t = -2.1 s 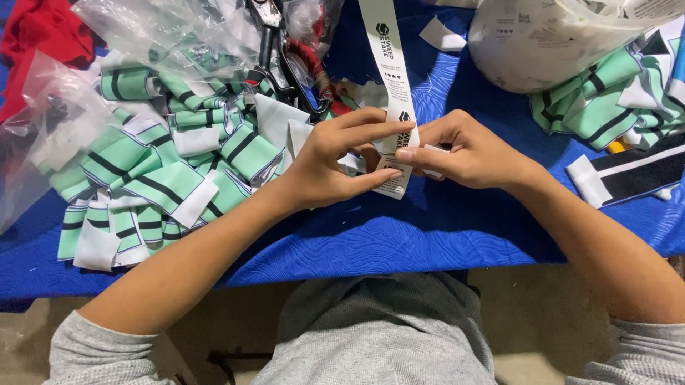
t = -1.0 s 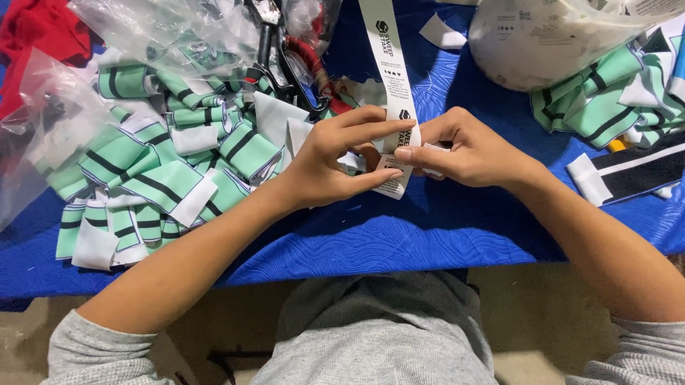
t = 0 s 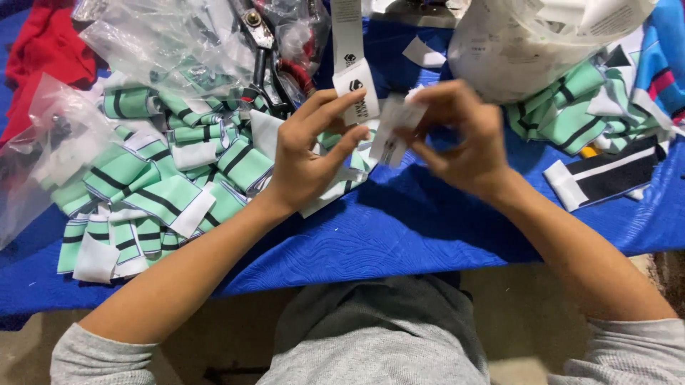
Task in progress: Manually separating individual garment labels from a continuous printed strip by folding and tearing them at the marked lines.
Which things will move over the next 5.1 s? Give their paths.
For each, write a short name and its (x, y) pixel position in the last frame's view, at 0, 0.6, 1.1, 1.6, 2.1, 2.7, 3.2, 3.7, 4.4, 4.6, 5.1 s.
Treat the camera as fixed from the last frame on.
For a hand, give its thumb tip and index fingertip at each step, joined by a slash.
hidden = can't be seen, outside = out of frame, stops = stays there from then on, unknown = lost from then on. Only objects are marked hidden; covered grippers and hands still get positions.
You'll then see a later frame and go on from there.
long white printed label strip: (352, 77) (374, 88) (356, 88) (356, 84) (352, 86) (379, 78) (383, 93) (377, 99) (388, 95) (394, 96) (392, 101)
thread snips wrapped in white cloth: (417, 98) (417, 98) (417, 98) (417, 98) (419, 95) (442, 77) (449, 82) (436, 116) (448, 91) (455, 94) (461, 117)
short cut white label piece: (396, 130) outside hidden hidden hidden hidden hidden hidden hidden hidden hidden
left hand: (365, 131)/(364, 96) (396, 194)/(405, 166) (368, 138)/(374, 110) (365, 128)/(363, 106) (357, 102)/(331, 113) (394, 117)/(382, 87) (392, 116)/(374, 76) (359, 81)/(351, 50) (388, 123)/(382, 71) (392, 128)/(389, 81) (404, 141)/(403, 107)
right hand: (400, 133)/(419, 107) outside/(605, 42) unknown

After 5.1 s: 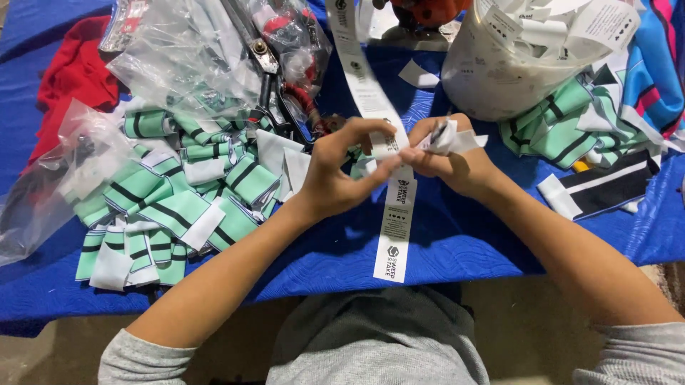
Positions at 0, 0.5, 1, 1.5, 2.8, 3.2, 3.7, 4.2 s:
long white printed label strip: (385, 123) (379, 114) (369, 113) (372, 114) (383, 125) stops
thread snips wrapped in white cloth: (447, 138) (429, 119) (420, 134) (422, 140) (419, 158) stops
left hand: (396, 160)/(394, 129) (374, 123)/(375, 107) (366, 124)/(374, 105) (381, 135)/(384, 105) (385, 150)/(392, 113) stops
right hand: (399, 154)/(406, 163) (403, 119)/(407, 142) (414, 109)/(407, 140) (410, 123)/(400, 146) (397, 140)/(386, 160) (398, 142)/(383, 153) (398, 142)/(380, 146) (397, 144)/(379, 145)

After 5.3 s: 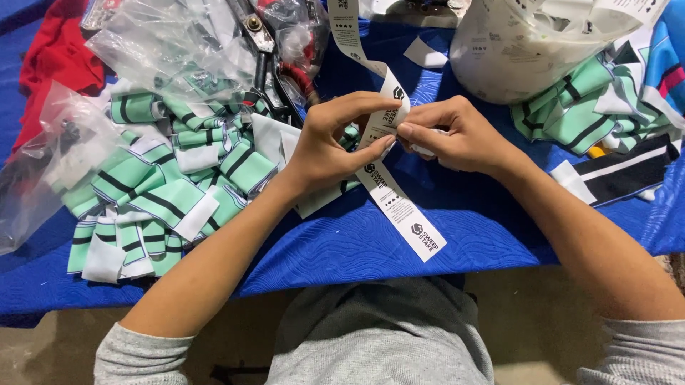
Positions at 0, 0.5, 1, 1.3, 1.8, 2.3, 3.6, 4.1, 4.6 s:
long white printed label strip: (389, 113) (390, 115) (390, 115) (391, 115) (392, 116) (393, 116) (399, 97) (399, 95) (368, 72)
thread snips wrapped in white cloth: (425, 143) (425, 143) (424, 144) (424, 145) (423, 144) (423, 145) (420, 143) (421, 143) (419, 117)
left hand: (392, 138)/(401, 97) (394, 139)/(402, 98) (396, 141)/(402, 99) (396, 139)/(403, 98) (396, 140)/(405, 100) (397, 143)/(406, 101) (398, 142)/(405, 99) (400, 143)/(408, 99) (386, 118)/(376, 71)
right hand: (401, 130)/(384, 129) (401, 130)/(384, 126) (400, 131)/(384, 132) (399, 131)/(386, 137) (398, 130)/(398, 149) (395, 129)/(404, 153) (392, 130)/(398, 150) (392, 132)/(396, 150) (402, 112)/(401, 82)

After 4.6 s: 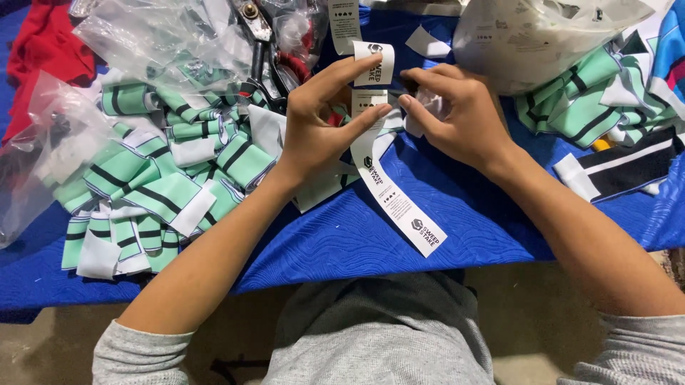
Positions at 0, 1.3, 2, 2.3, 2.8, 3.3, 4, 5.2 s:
long white printed label strip: (370, 60) (365, 61) (353, 54) (351, 49) (354, 50) (357, 37) (353, 44) (363, 59)
thread snips wrapped in white cloth: (422, 108) (436, 97) stops
longer cut white label piece: (385, 187) (371, 138) (420, 81) (415, 92) (407, 110) outside hidden hidden
left hand: (388, 108)/(379, 58) (388, 107)/(390, 100) (389, 103)/(392, 81) (398, 122)/(397, 74) (393, 111)/(393, 116) (400, 115)/(401, 117) (391, 111)/(385, 61) (361, 84)/(350, 50)
right hand: (404, 102)/(404, 71) (396, 109)/(408, 68) (450, 58)/(436, 68) (438, 69)/(430, 82) (410, 100)/(407, 90) outside outside (379, 147)/(385, 148)

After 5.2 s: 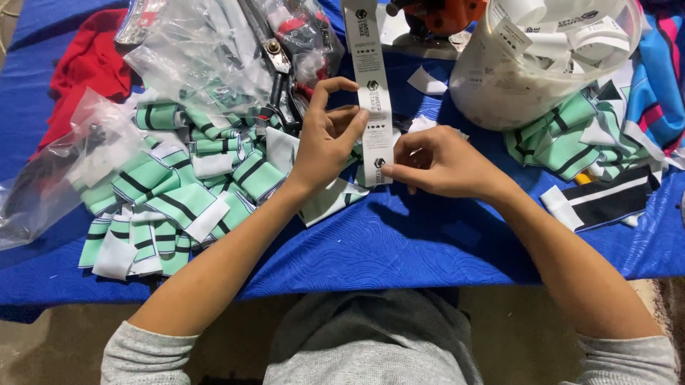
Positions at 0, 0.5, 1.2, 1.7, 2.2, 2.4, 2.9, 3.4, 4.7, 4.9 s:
long white printed label strip: (372, 94) (374, 96) (369, 103) (367, 108) (364, 102) (371, 102) (368, 117) (361, 120) (387, 130) (376, 127)
thread snips wrapped in white cloth: (426, 126) (426, 126) (426, 126) (426, 126) (426, 126) (426, 126) (426, 126) (421, 128) (427, 214) (428, 213)
left hand: (369, 115)/(361, 86) (381, 128)/(383, 113) (426, 173)/(422, 184) (488, 343)/(526, 335) (340, 135)/(357, 147) (383, 119)/(369, 101) (371, 153)/(384, 144) (371, 180)/(381, 154) (384, 196)/(395, 157) (381, 190)/(391, 157)
right hand: (383, 171)/(388, 172) (385, 154)/(392, 164) (383, 151)/(393, 157) (380, 156)/(393, 166) (378, 153)/(395, 164) (381, 145)/(392, 155) (377, 194)/(389, 201) (424, 138)/(421, 115) (411, 192)/(389, 195) (410, 191)/(388, 193)

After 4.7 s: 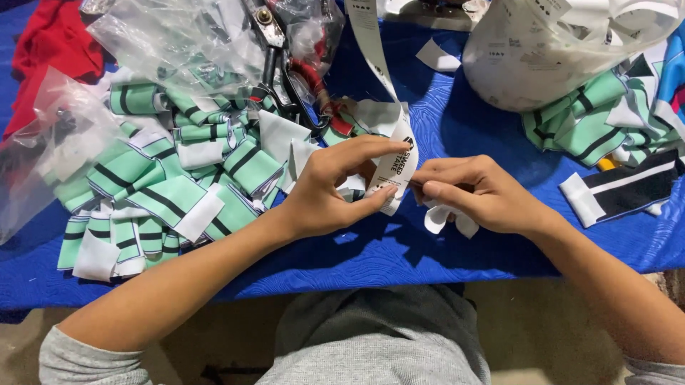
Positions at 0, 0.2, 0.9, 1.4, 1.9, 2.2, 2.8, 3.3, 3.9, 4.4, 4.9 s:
long white printed label strip: (398, 112) (384, 109) (393, 113) (399, 117) stops
left hand: (394, 188)/(407, 144) (390, 181)/(402, 144) (395, 182)/(406, 163) (392, 187)/(406, 159) stops
right hand: (423, 182)/(398, 185) (422, 181)/(396, 182) (415, 182)/(391, 180) (410, 183)/(384, 179) (409, 187)/(387, 181) (409, 188)/(388, 185) (411, 187)/(389, 184) (410, 187)/(388, 182) (409, 187)/(388, 184) stops

